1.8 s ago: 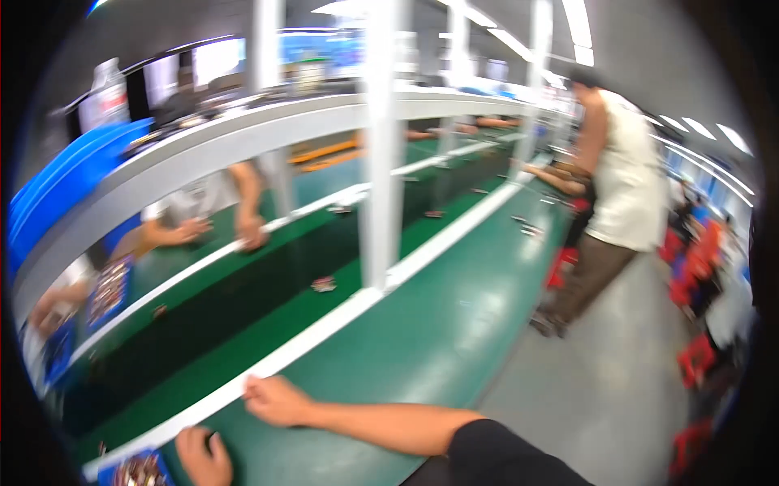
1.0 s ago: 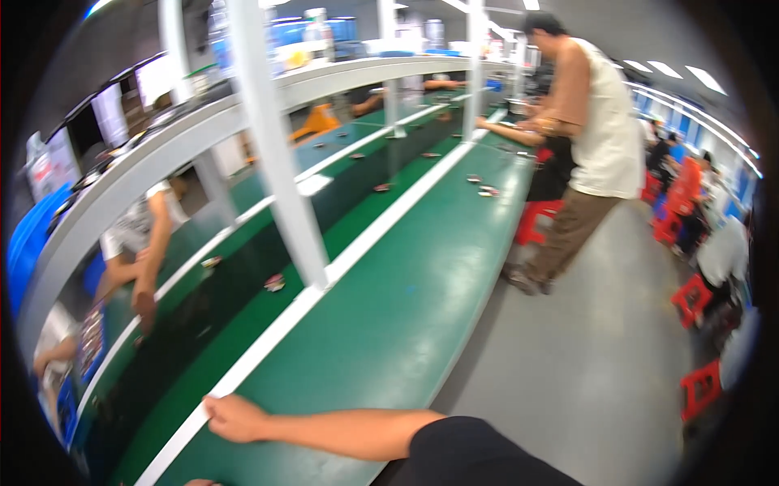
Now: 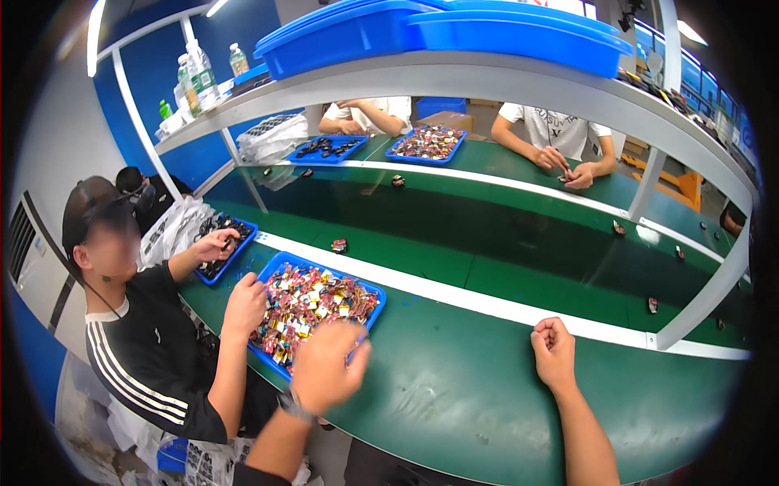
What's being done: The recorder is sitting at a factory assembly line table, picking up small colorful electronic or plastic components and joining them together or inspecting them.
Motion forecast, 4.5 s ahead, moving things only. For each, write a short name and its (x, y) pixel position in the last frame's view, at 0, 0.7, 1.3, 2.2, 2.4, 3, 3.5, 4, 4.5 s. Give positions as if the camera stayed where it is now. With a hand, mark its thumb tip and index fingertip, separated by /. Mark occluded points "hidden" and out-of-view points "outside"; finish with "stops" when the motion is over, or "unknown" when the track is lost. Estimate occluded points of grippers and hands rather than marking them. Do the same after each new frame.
small black plastic housing with red circuit board and battery: (340, 245) (409, 288) (484, 332) (494, 324) (491, 320) (484, 309) (489, 312) (493, 319) (490, 321)
left hand: (366, 345)/(363, 335) (343, 248)/(327, 244) (493, 333)/(501, 309) (497, 345)/(510, 318) (495, 338)/(510, 317) (496, 329)/(504, 313) (494, 335)/(505, 318) stops
right hand: (536, 334)/(538, 333) (526, 334)/(527, 332) (513, 326)/(514, 316) (511, 330)/(511, 321) (508, 334)/(509, 323) (505, 341)/(505, 329) (508, 334)/(511, 324) stops

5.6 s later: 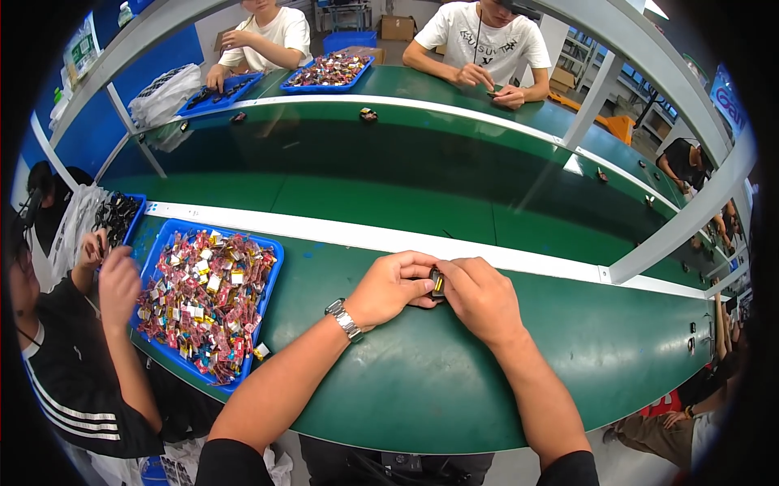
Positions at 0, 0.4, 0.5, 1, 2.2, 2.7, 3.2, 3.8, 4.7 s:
left hand: (431, 281)/(440, 265) (428, 279)/(436, 259) (429, 279)/(437, 259) (428, 284)/(439, 263) (417, 279)/(430, 264) (415, 276)/(426, 264) (415, 276)/(425, 263) (424, 277)/(433, 263) (427, 275)/(431, 262)
right hand: (449, 282)/(445, 268) (448, 286)/(444, 273) (447, 284)/(447, 271) (444, 289)/(447, 279) (436, 290)/(432, 279) (429, 293)/(426, 278) (431, 290)/(428, 277) (439, 279)/(445, 269) (439, 279)/(441, 269)

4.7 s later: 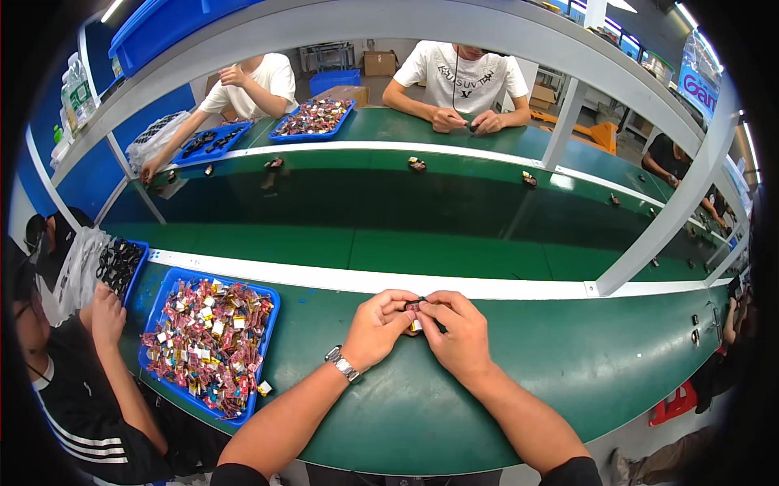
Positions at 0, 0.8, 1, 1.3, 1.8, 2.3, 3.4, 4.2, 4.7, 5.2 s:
small black plastic housing with red circuit board and battery: (415, 318) (411, 323) (410, 320) (428, 298) (472, 244) hidden hidden hidden (647, 312) (647, 312)
left hand: (412, 312)/(416, 299) (411, 320)/(415, 305) (410, 319)/(413, 302) (400, 307)/(400, 292) unknown
right hand: (423, 315)/(424, 306) (420, 316)/(423, 305) (420, 315)/(425, 305) (441, 289)/(445, 279) (482, 237)/(487, 227) (481, 238)/(482, 228) (484, 237)/(482, 229) (487, 221)/(488, 211) outside/(437, 416) (352, 477)/(275, 469)

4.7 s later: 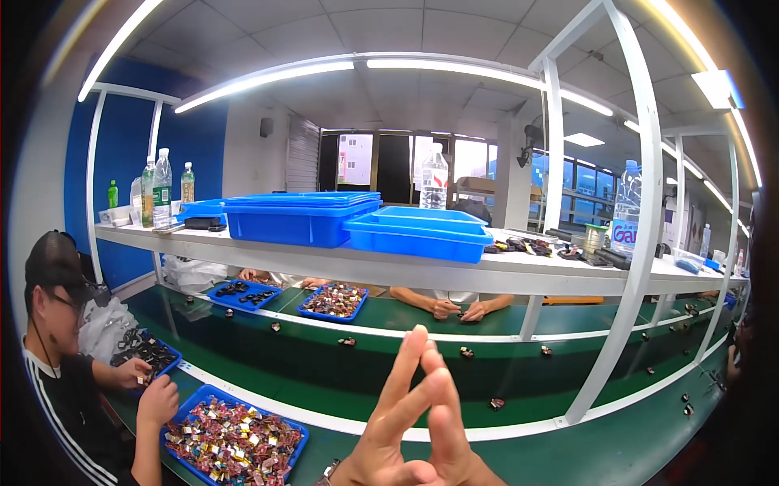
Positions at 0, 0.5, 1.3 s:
left hand: (439, 482)/(447, 376) (438, 458)/(426, 342) (361, 420)/(363, 429)
right hand: outside/(425, 400) (387, 481)/(356, 465) (462, 442)/(471, 445)

